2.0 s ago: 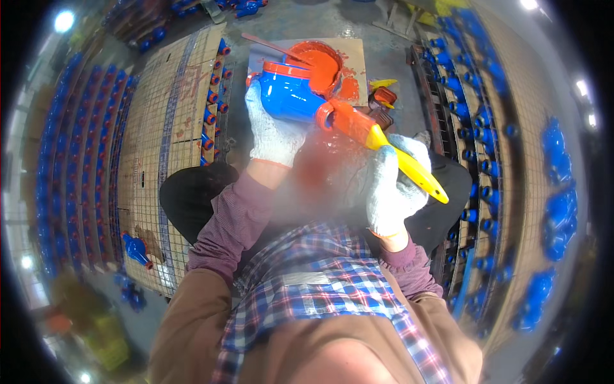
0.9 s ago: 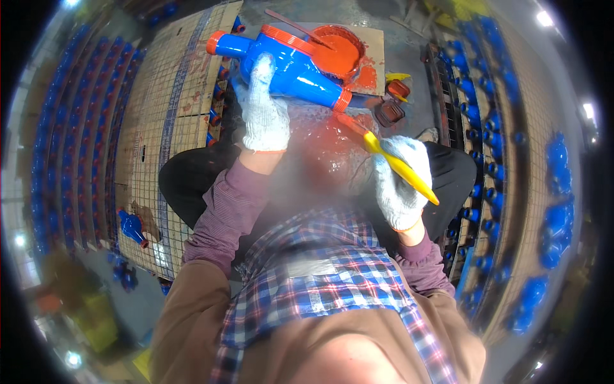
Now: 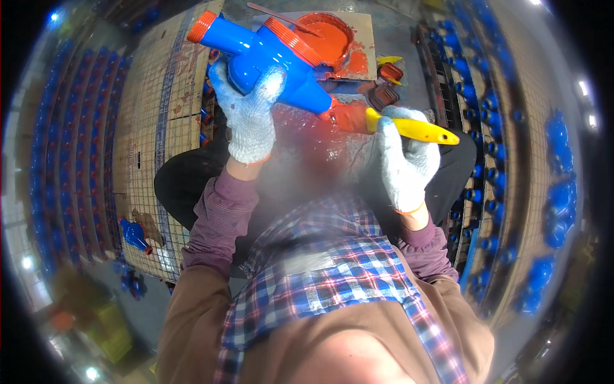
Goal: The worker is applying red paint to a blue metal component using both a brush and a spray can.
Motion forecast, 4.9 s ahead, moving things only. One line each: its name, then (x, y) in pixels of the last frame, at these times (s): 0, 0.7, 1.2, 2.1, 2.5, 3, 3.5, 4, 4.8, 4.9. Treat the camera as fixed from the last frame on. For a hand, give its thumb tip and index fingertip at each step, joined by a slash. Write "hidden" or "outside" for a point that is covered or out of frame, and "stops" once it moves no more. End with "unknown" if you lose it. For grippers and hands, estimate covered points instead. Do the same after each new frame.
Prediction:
blue metal valve body with red rims: (269, 63) (110, 115) (128, 176) (126, 168) (126, 124) (184, 62) (171, 69) (165, 84) (236, 95) (247, 96)
yellow-handled paintbrush: (386, 124) (418, 74) (358, 47) (348, 54) (290, 37) (250, 57) (331, 84) (275, 85) hidden hidden
left hand: (274, 72)/(238, 49) (84, 136)/(112, 95) (118, 191)/(124, 156) (108, 194)/(117, 155) (99, 149)/(123, 107) (125, 77)/(160, 48) (139, 72)/(206, 46) (129, 93)/(161, 66) (258, 116)/(228, 91) (271, 127)/(249, 108)
right hand: (378, 129)/(390, 112) (415, 78)/(420, 65) (323, 56)/(322, 44) (308, 62)/(303, 49) (236, 70)/(244, 43) (183, 104)/(211, 54) (314, 84)/(312, 67) (276, 104)/(263, 96) (280, 90)/(247, 93) (291, 92)/(258, 93)

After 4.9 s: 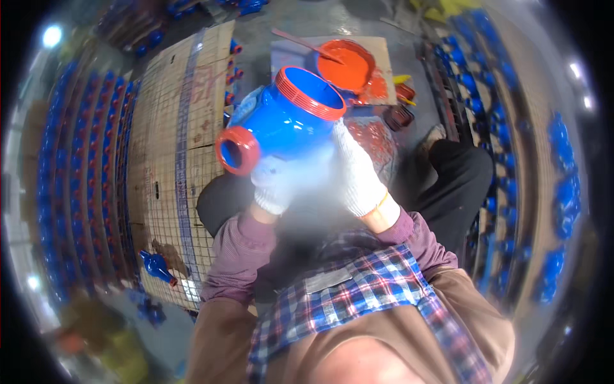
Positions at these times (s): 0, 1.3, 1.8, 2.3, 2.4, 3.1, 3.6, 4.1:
blue metal valve body with red rims: (291, 120) (345, 107) (300, 107) (356, 143) (360, 151) (351, 185) (351, 198) (354, 206)
thin metal knife: hidden hidden hidden hidden hidden (468, 130) (397, 167) (400, 169)
left hand: (314, 150)/(291, 131) (345, 89)/(355, 90) (303, 97)/(314, 90) (316, 120)/(337, 115) (326, 127)/(345, 119) (311, 154)/(344, 152) (321, 164)/(346, 169) (327, 168)/(350, 174)
right hand: (338, 117)/(302, 117) (479, 250)/(474, 247) (447, 358)/(448, 353) (473, 333)/(474, 332) (480, 328)/(480, 328) (495, 180)/(494, 162) (427, 195)/(423, 176) (427, 195)/(421, 173)

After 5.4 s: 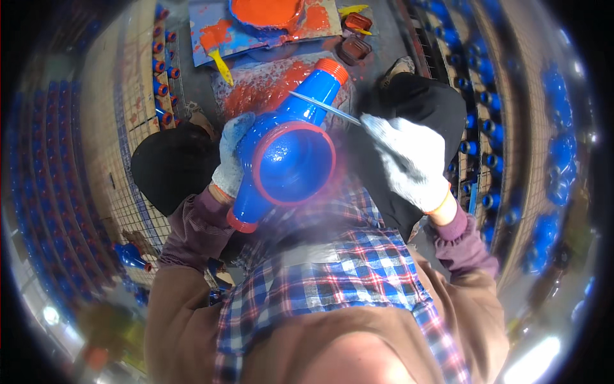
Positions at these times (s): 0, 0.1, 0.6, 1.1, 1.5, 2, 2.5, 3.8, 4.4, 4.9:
blue metal valve body with red rims: (286, 154) (289, 159) (291, 153) (296, 158) (301, 161) (300, 161) (297, 160) (291, 145) (300, 144) (304, 147)
thin metal knife: (341, 113) (336, 108) (343, 99) (339, 115) (331, 107) (345, 121) (341, 109) (349, 110) (380, 57) (380, 49)
left hand: (254, 120)/(280, 122) (256, 121)/(282, 123) (255, 116)/(285, 120) (259, 120)/(286, 122) (265, 121)/(289, 122) (269, 122)/(291, 124) (264, 122)/(287, 125) (249, 107)/(284, 110) (261, 114)/(299, 108) (271, 131)/(300, 105)
right hand: (376, 141)/(359, 113) (377, 140)/(358, 112) (378, 130)/(368, 107) (379, 141)/(359, 114) (377, 138)/(358, 114) (378, 140)/(361, 113) (384, 140)/(366, 115) (382, 135)/(363, 108) (354, 106)/(381, 93) (334, 101)/(370, 88)

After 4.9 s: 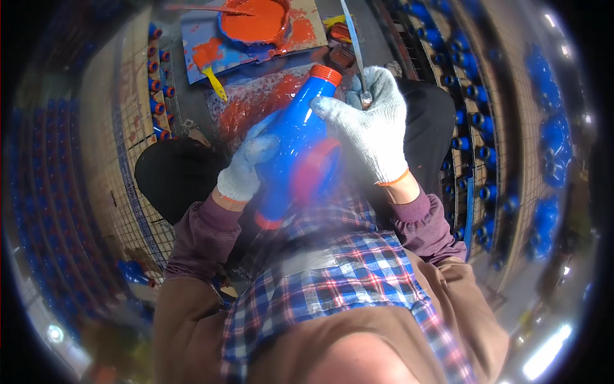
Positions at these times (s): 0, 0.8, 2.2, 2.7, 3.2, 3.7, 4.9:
blue metal valve body with red rims: (296, 156) (262, 117) (303, 104) (277, 110) (275, 114) (255, 112) (276, 115)
thin metal knife: (358, 56) (463, 296) (454, 304) hidden hidden hidden hidden
silver spray paint can: hidden (425, 204) (421, 205) (431, 199) (431, 206) (444, 220) (456, 148)
left hand: (263, 142)/(290, 116) (276, 105)/(269, 88) (304, 111)/(317, 101) (242, 93)/(266, 85) (218, 97)/(255, 84) (211, 92)/(249, 82) (220, 94)/(262, 83)
right hand: (319, 108)/(353, 94) (468, 293)/(474, 292) (413, 203)/(416, 211) (421, 195)/(437, 199) (440, 192)/(465, 168) (447, 205)/(466, 177) (480, 140)/(512, 114)

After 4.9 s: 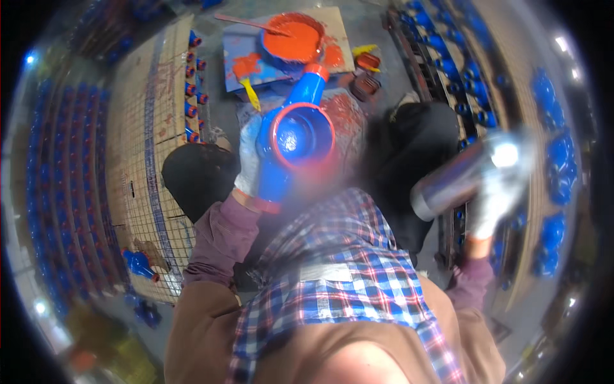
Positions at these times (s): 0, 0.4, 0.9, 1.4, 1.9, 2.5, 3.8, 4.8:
blue metal valve body with red rims: (295, 140) (288, 142) (289, 136) (289, 130) (285, 126) (295, 151) (292, 157) (294, 162)
silver spray paint can: (460, 178) (392, 211) (453, 144) (430, 145) (384, 160) (375, 152) (393, 171) (391, 170)
left hand: (246, 115)/(284, 109) (238, 121)/(280, 112) (267, 126)/(285, 110) (249, 112)/(279, 104) (253, 110)/(283, 104) (263, 133)/(290, 122) (262, 143)/(285, 126) (263, 157)/(273, 132)
right hand: (483, 169)/(515, 142) (391, 218)/(412, 162) (473, 132)/(499, 109) (453, 125)/(488, 94) (389, 141)/(415, 94) (365, 171)/(365, 110) (384, 197)/(387, 134) (381, 201)/(380, 137)

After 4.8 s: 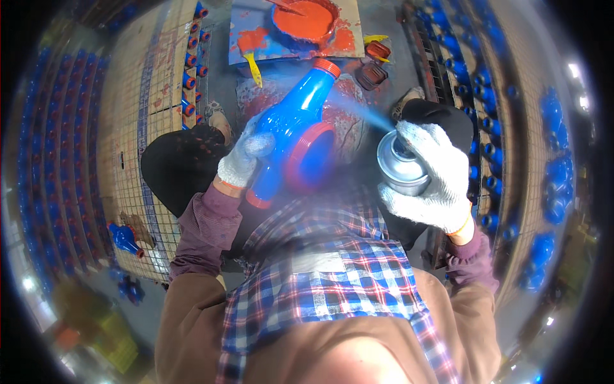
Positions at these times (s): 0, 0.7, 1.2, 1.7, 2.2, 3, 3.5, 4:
blue metal valve body with red rims: (296, 144) (286, 141) (283, 139) (245, 111) (249, 112) (189, 150) (197, 160) (222, 143)
yellow-handled paintbrush: (251, 61) (251, 61) (251, 61) (251, 61) (251, 61) (251, 61) (255, 46) (347, 22)
silver spray paint can: (403, 163) (402, 163) (403, 169) (457, 235) (421, 239) hidden hidden hidden
left hand: (264, 135)/(276, 111) (244, 118)/(280, 112) (239, 113)/(273, 110) (219, 99)/(275, 109) (202, 99)/(257, 85) (148, 155)/(183, 128) (154, 159)/(176, 141) (179, 129)/(210, 116)
right hand: (388, 194)/(397, 128) (388, 190)/(398, 123) (391, 196)/(402, 132) (453, 223)/(477, 201) (415, 234)/(433, 233) (282, 87)/(264, 82) (259, 50)/(254, 41) (346, 17)/(354, 20)

